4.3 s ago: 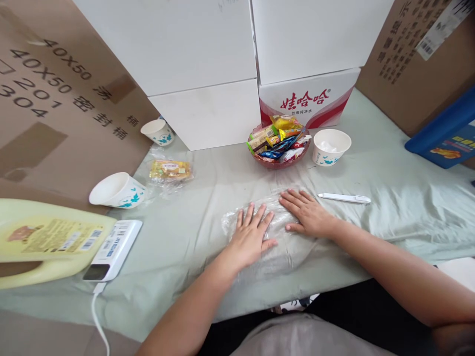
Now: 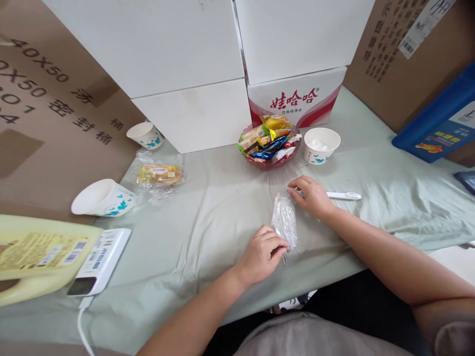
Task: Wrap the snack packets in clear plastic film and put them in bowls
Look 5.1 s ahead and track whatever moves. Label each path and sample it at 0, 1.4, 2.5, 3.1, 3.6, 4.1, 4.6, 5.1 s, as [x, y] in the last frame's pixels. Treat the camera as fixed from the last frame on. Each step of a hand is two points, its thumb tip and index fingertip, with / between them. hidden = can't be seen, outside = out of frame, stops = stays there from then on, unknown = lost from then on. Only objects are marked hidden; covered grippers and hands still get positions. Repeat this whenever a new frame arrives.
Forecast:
clear plastic film: [284, 221] [283, 224] [270, 218] [262, 214] [314, 140] [316, 145] [321, 147] [321, 147]
yellow snack packet: [160, 175] [160, 175] [160, 175] [160, 175] [160, 175] [160, 175] [160, 175] [169, 175]
left hand: [285, 247]/[291, 248] [281, 248]/[286, 243] [261, 221]/[260, 209] [256, 222]/[262, 212] [260, 222]/[262, 212] [262, 223]/[263, 213] [199, 186]/[207, 176] [172, 185]/[168, 170]
right hand: [287, 192]/[286, 189] [285, 204]/[285, 202] [277, 212]/[279, 209] [270, 224]/[262, 219] [319, 138]/[317, 138] [313, 147]/[317, 149] [323, 198]/[321, 192] [321, 196]/[321, 191]

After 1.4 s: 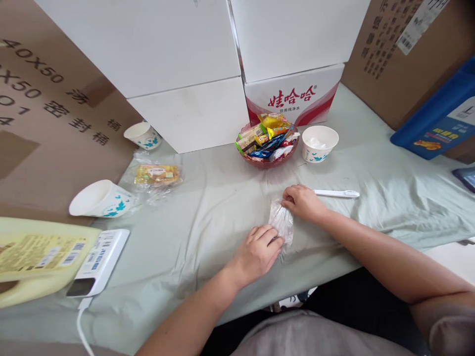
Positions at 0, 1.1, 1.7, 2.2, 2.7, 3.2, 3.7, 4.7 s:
clear plastic film: [281, 223] [268, 218] [260, 214] [312, 138] [313, 143] [318, 145] stops
clear plastic film: [157, 171] [157, 171] [157, 171] [157, 171] [157, 171] [157, 171] [167, 172] [146, 175]
yellow snack packet: [157, 175] [157, 175] [157, 175] [157, 175] [157, 175] [157, 175] [167, 175] [144, 172]
left hand: [279, 247]/[284, 242] [259, 220]/[258, 208] [254, 222]/[260, 212] [259, 222]/[261, 212] [260, 222]/[261, 212] [196, 186]/[205, 176] [170, 185]/[166, 170] [157, 183]/[146, 173]
right hand: [283, 203]/[284, 201] [275, 211]/[277, 208] [268, 223]/[260, 219] [317, 137]/[315, 137] [311, 146]/[315, 147] [321, 196]/[319, 191] [319, 195]/[319, 190] unknown

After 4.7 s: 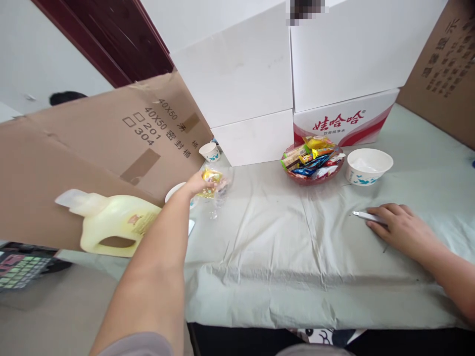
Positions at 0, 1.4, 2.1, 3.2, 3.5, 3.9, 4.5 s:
clear plastic film: [213, 181] [285, 218] [305, 232] [307, 236] [314, 234] [316, 227] [313, 228]
yellow snack packet: [212, 179] [287, 228] [305, 237] [310, 242] [315, 235] [316, 231] [318, 231]
left hand: [219, 188]/[213, 180] [274, 225]/[273, 205] [310, 245]/[308, 232] [300, 251]/[312, 232] [311, 250]/[322, 243] [314, 253]/[327, 242] [303, 239]/[292, 220]

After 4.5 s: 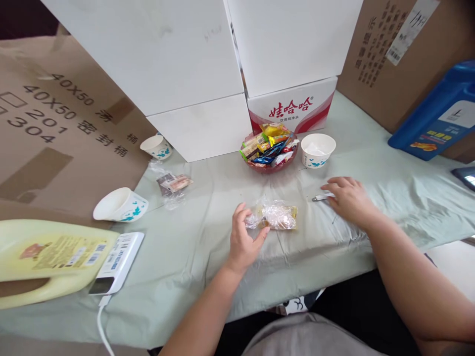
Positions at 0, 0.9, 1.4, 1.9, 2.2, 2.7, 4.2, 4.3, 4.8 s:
clear plastic film: [273, 215] [287, 206] [294, 221] [299, 221] [303, 224] [283, 234] [271, 235] [271, 234] [266, 233]
yellow snack packet: [278, 217] [290, 211] [290, 213] [302, 155] [259, 140] [255, 149] stops
left hand: [266, 227]/[253, 211] [264, 230]/[268, 227] [277, 243]/[281, 233] [272, 244]/[263, 217] [273, 243]/[264, 216] [263, 233]/[256, 212] [240, 237]/[241, 228] [238, 235]/[239, 227] [229, 234]/[229, 219]
right hand: [326, 197]/[319, 191] [304, 204]/[300, 190] [298, 216]/[292, 208] [310, 163]/[301, 145] [274, 135]/[263, 123] [281, 253]/[273, 249] [306, 210]/[302, 213] [306, 208]/[304, 214] [299, 208]/[303, 211]

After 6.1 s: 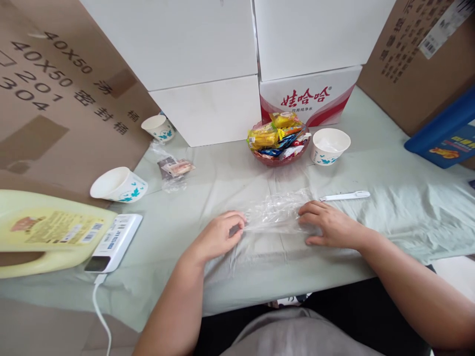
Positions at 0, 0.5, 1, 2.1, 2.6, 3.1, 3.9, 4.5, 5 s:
clear plastic film: [273, 214] [270, 216] [271, 217] [287, 242] [278, 226] [279, 222] [285, 226] [281, 220] [276, 220]
left hand: [239, 231]/[243, 234] [231, 218]/[231, 211] [278, 247]/[274, 215] [295, 256]/[300, 255] [274, 228]/[270, 236] [275, 226]/[268, 228] [277, 235]/[290, 222] [275, 228]/[280, 215] [270, 223]/[273, 213]
right hand: [308, 236]/[300, 226] [313, 208]/[310, 204] [287, 250]/[279, 214] [306, 231]/[296, 224] [305, 238]/[293, 245] [298, 244]/[286, 234] [290, 240]/[281, 242] [281, 212]/[285, 213] [284, 226]/[277, 225]

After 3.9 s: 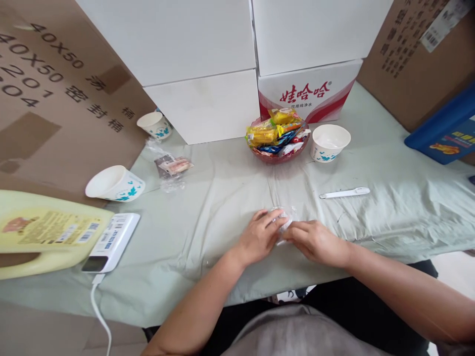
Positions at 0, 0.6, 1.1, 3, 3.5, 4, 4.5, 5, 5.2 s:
clear plastic film: [285, 223] [281, 217] [276, 218] hidden hidden hidden [334, 142] stops
pink snack packet: [178, 166] [178, 166] [178, 166] [284, 127] [277, 127] stops
dark brown snack packet in film: [165, 165] [165, 165] [165, 165] [165, 165] [163, 164] [230, 192] [267, 216] [271, 211] [268, 207]
left hand: [277, 232]/[290, 220] [275, 226]/[280, 213] [270, 221]/[273, 210] [277, 137]/[278, 125] [186, 166]/[171, 158] [222, 210]/[234, 200] [256, 227]/[259, 204] [267, 222]/[273, 210] [277, 231]/[284, 215]
right hand: [290, 237]/[281, 239] [281, 210]/[285, 210] [284, 223]/[278, 222] [310, 146]/[313, 143] [315, 154]/[316, 154] unknown

